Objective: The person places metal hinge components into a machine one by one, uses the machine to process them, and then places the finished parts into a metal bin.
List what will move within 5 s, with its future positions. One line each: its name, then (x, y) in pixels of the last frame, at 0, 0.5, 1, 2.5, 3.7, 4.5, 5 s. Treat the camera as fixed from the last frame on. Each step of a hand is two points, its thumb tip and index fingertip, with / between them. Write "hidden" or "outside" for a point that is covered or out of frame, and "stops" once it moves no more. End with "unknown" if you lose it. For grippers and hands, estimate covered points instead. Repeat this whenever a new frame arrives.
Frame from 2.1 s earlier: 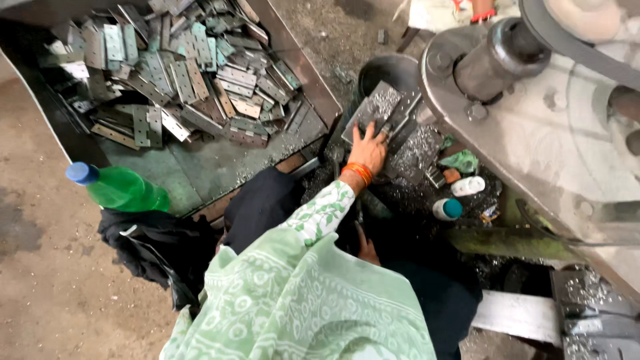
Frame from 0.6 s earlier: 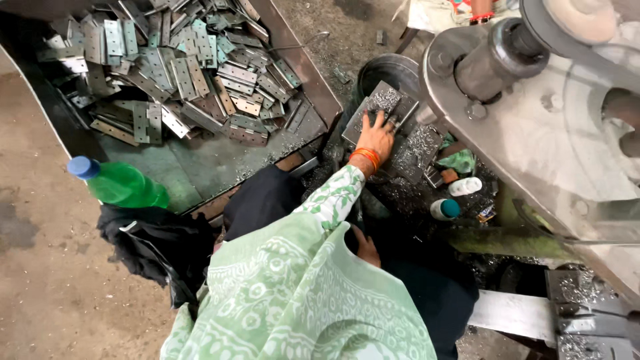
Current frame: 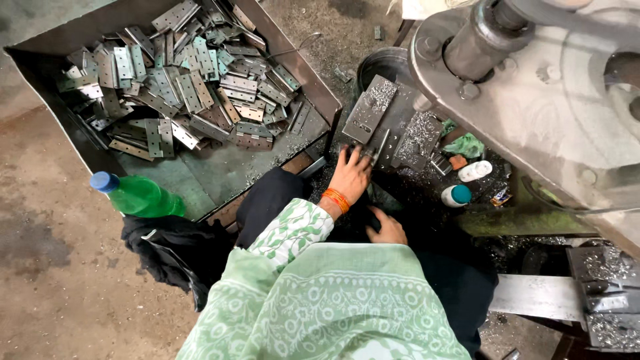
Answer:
steel hinge: (376, 150) (379, 157) (386, 140) (391, 117) (398, 100) stops
steel hinge: (252, 141) (252, 141) (252, 141) (252, 141) (252, 141) (252, 133) (236, 135)
metal lever with black grip: (380, 197) (381, 197) hidden (365, 207) (367, 202) (361, 187) (360, 181)
left hand: (367, 172)/(368, 164) (371, 165)/(375, 152) (362, 140)/(363, 119) (381, 142)/(381, 136) (387, 134)/(388, 126) (269, 141)/(263, 129) (257, 141)/(233, 137)
right hand: (366, 227)/(370, 203) (389, 201)/(402, 182) (400, 167)/(402, 155) (356, 241)/(368, 213) (359, 244)/(365, 221) (373, 218)/(375, 198) (373, 215)/(375, 196)

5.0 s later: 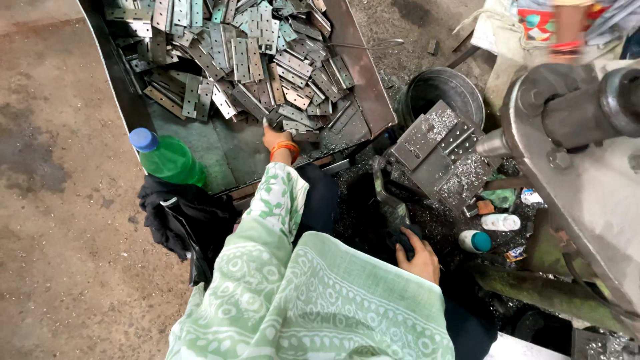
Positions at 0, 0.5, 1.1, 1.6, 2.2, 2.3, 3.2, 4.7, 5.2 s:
steel hinge: (274, 122) (349, 132) (431, 178) (441, 162) (443, 154) (445, 155) (451, 145) stops
metal lever with black grip: (393, 208) (397, 213) (412, 224) (408, 223) (387, 230) (389, 230) (405, 222) (390, 225) (402, 225)
left hand: (291, 132)/(267, 121) (331, 149)/(346, 129) (404, 194)/(415, 181) (418, 182)/(417, 174) (419, 180)/(419, 172) (419, 179)/(420, 170) (427, 165)/(428, 160) stops
right hand: (398, 246)/(404, 227) (395, 248)/(403, 229) (394, 249)/(403, 230) (392, 250)/(414, 226) (368, 263)/(395, 238) (367, 263)/(394, 237) (387, 251)/(406, 226) (375, 257)/(392, 235) (383, 254)/(396, 232)

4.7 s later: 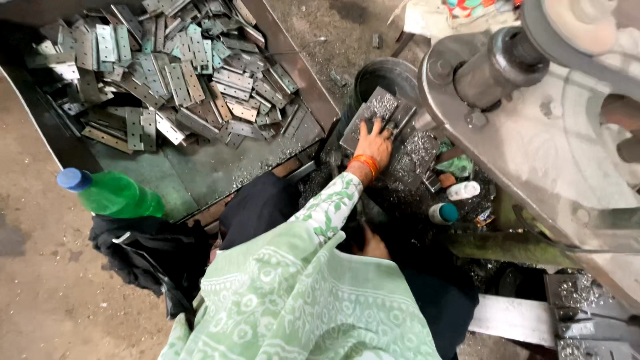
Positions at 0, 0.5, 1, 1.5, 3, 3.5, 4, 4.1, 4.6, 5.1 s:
steel hinge: (399, 122) (397, 121) (381, 165) (393, 164) (387, 134) (394, 127) (396, 122) (394, 121) (397, 115) (396, 113)
metal lever with black grip: (361, 210) (371, 208) (374, 210) (380, 211) (360, 212) (359, 213) (356, 215) (353, 212) (360, 208) (366, 202)
left hand: (387, 144)/(386, 137) (387, 148)/(386, 140) (360, 185)/(363, 174) (364, 165)/(367, 154) (374, 159)/(375, 152) (379, 148)/(382, 138) (383, 142)/(383, 136) (382, 143)/(382, 137) (384, 142)/(384, 135) (382, 145)/(381, 139)
right hand: (352, 244)/(365, 220) (359, 239)/(367, 216) (359, 232)/(366, 210) (400, 196)/(412, 182) (351, 245)/(368, 215) (346, 247)/(363, 219) (349, 242)/(358, 219) (344, 245)/(353, 223) (354, 240)/(361, 218) (360, 233)/(366, 212)

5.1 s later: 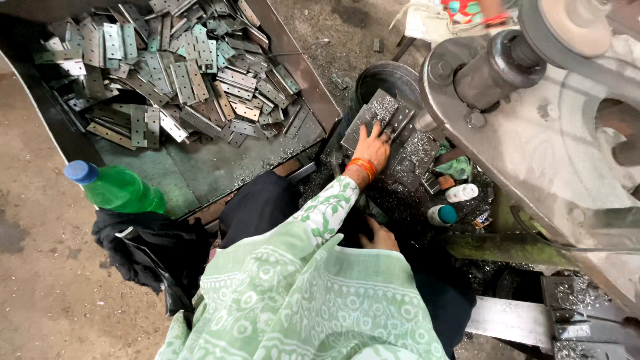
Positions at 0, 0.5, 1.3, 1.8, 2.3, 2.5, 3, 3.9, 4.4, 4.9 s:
steel hinge: (246, 128) (248, 127) (251, 125) (261, 155) (260, 141) (307, 124) (396, 157) (410, 132) (407, 137) (409, 127)
metal lever with black grip: (368, 208) (358, 212) (356, 195) (356, 195) (358, 196) (357, 195) (377, 205) (366, 211) (371, 211) (375, 204)
left hand: (385, 151)/(384, 146) (385, 145)/(385, 139) (254, 135)/(253, 126) (255, 166)/(252, 161) (258, 145)/(256, 137) (301, 128)/(296, 117) (375, 171)/(377, 158) (375, 166)/(378, 156) (379, 162)/(385, 153) (382, 157)/(379, 153)
right hand: (361, 239)/(367, 218) (350, 248)/(356, 227) (368, 230)/(372, 210) (368, 231)/(371, 212) (367, 231)/(371, 212) (366, 229)/(370, 211) (367, 232)/(373, 213) (353, 254)/(373, 224) (356, 251)/(374, 222) (359, 243)/(377, 215)

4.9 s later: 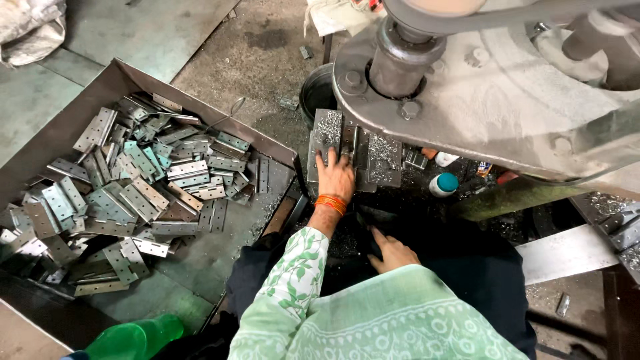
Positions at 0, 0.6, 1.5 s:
metal lever with black grip: (368, 218) (367, 219) (363, 237)
left hand: (350, 172)/(346, 168) (349, 168)/(349, 159) (350, 165)/(348, 153)
right hand: (372, 262)/(375, 227) (371, 265)/(375, 230) (367, 279)/(370, 243)

